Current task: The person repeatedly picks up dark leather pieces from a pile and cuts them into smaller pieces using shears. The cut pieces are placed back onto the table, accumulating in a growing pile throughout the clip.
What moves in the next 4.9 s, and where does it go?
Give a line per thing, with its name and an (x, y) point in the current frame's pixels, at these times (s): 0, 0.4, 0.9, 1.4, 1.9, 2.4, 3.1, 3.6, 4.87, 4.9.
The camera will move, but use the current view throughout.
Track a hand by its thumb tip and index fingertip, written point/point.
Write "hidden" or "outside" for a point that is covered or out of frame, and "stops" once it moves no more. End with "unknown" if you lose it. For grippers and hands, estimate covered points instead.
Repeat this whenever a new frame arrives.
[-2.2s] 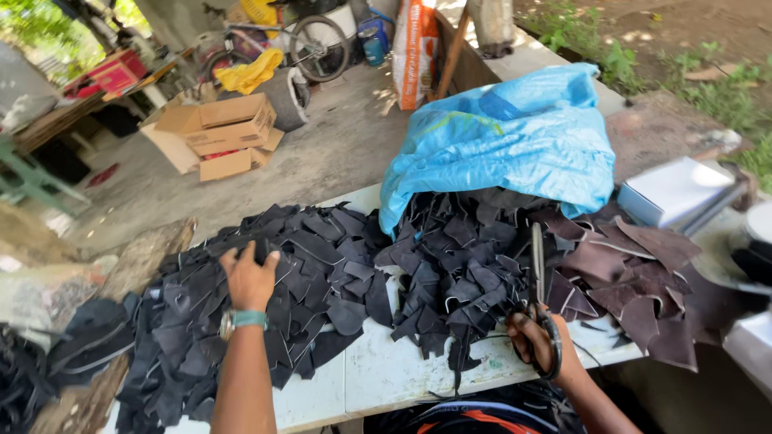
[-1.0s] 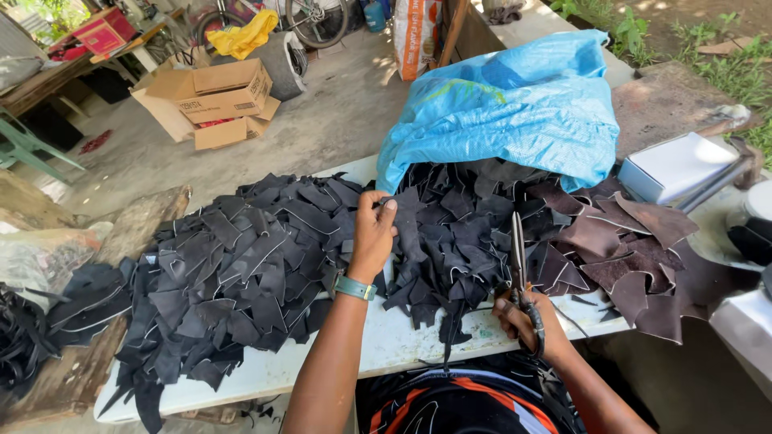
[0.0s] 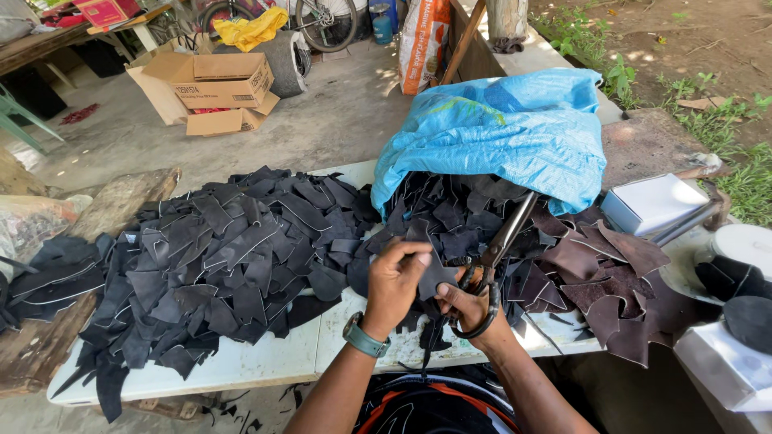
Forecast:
large metal shears with black handles: (491, 262) (446, 303) (439, 303) (444, 302) (446, 300) (451, 291) (513, 289) (512, 292) (472, 282) (473, 280)
long curved dark leather piece: (429, 265) (398, 238) (399, 235) (409, 249) (420, 267) (430, 279) hidden hidden hidden hidden
left hand: (430, 256)/(430, 244) (401, 246)/(397, 211) (408, 251)/(404, 210) (417, 266)/(412, 225) (422, 267)/(418, 231) (436, 286)/(433, 249) (377, 238)/(373, 227) (445, 230)/(442, 230) (408, 256)/(397, 233) (407, 254)/(396, 233)
right hand: (441, 288)/(448, 284) (431, 327)/(431, 327) (427, 325)/(429, 325) (433, 324)/(435, 331) (429, 321)/(424, 326) (434, 319)/(435, 327) (490, 299)/(487, 315) (486, 301)/(483, 317) (437, 303)/(435, 305) (438, 302)/(435, 303)

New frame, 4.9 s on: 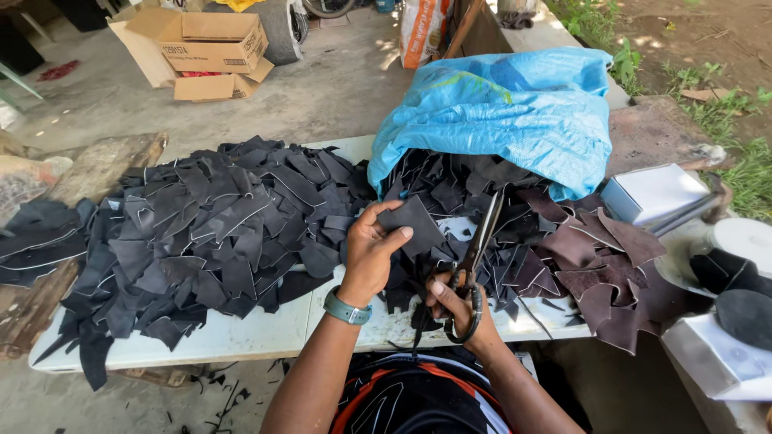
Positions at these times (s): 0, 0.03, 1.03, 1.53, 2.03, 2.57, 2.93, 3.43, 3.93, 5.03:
large metal shears with black handles: (472, 263) (473, 261) (443, 275) (440, 277) (442, 276) (448, 280) (479, 271) (506, 269) (502, 271) (485, 245)
squarish dark leather piece: (413, 224) (411, 225) (395, 216) (404, 220) (412, 237) (419, 254) (261, 178) hidden hidden hidden
left hand: (408, 232)/(398, 208) (407, 231)/(397, 208) (407, 231)/(404, 208) (422, 235)/(414, 207) (429, 252)/(423, 222) (439, 270)/(435, 240) (270, 175)/(263, 159) (384, 216)/(379, 216) (412, 227)/(406, 217) (433, 238)/(422, 224)
right hand: (435, 283)/(431, 284) (436, 282)/(432, 283) (426, 296)/(424, 295) (426, 304)/(424, 308) (426, 302)/(425, 307) (430, 297)/(430, 310) (455, 285)/(456, 300) (480, 280)/(474, 297) (477, 282)/(472, 299) (440, 254)/(445, 255)

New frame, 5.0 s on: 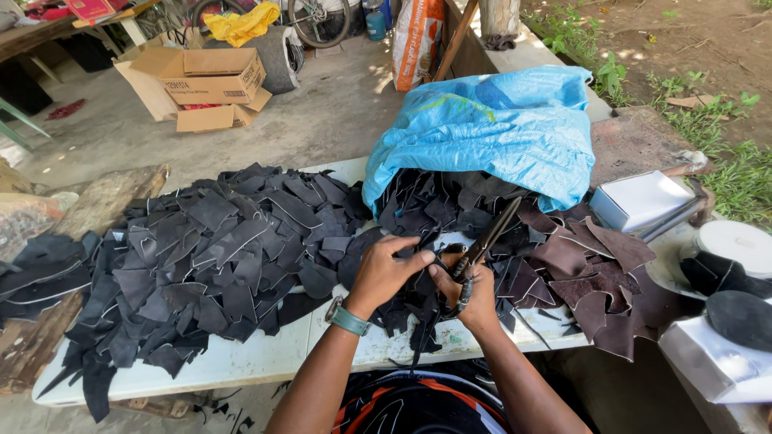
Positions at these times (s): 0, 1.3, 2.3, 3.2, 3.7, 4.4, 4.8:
large metal shears with black handles: (475, 256) (492, 256) (472, 271) (463, 265) (459, 265) (450, 259) (460, 255)
wide jagged dark leather piece: (422, 256) (423, 266) (398, 245) (417, 268) (421, 319) (417, 320) (431, 323)
left hand: (424, 252)/(413, 239) (407, 270)/(412, 240) (393, 247)/(390, 219) (416, 266)/(407, 247) (408, 334)/(404, 296) (399, 353)/(410, 338) (419, 358)/(415, 349)
right hand: (432, 267)/(437, 268) (448, 271)/(445, 270) (442, 293)/(444, 304) (422, 294)/(427, 298) (437, 300)/(446, 293) (436, 301)/(443, 297) (440, 286)/(443, 289)

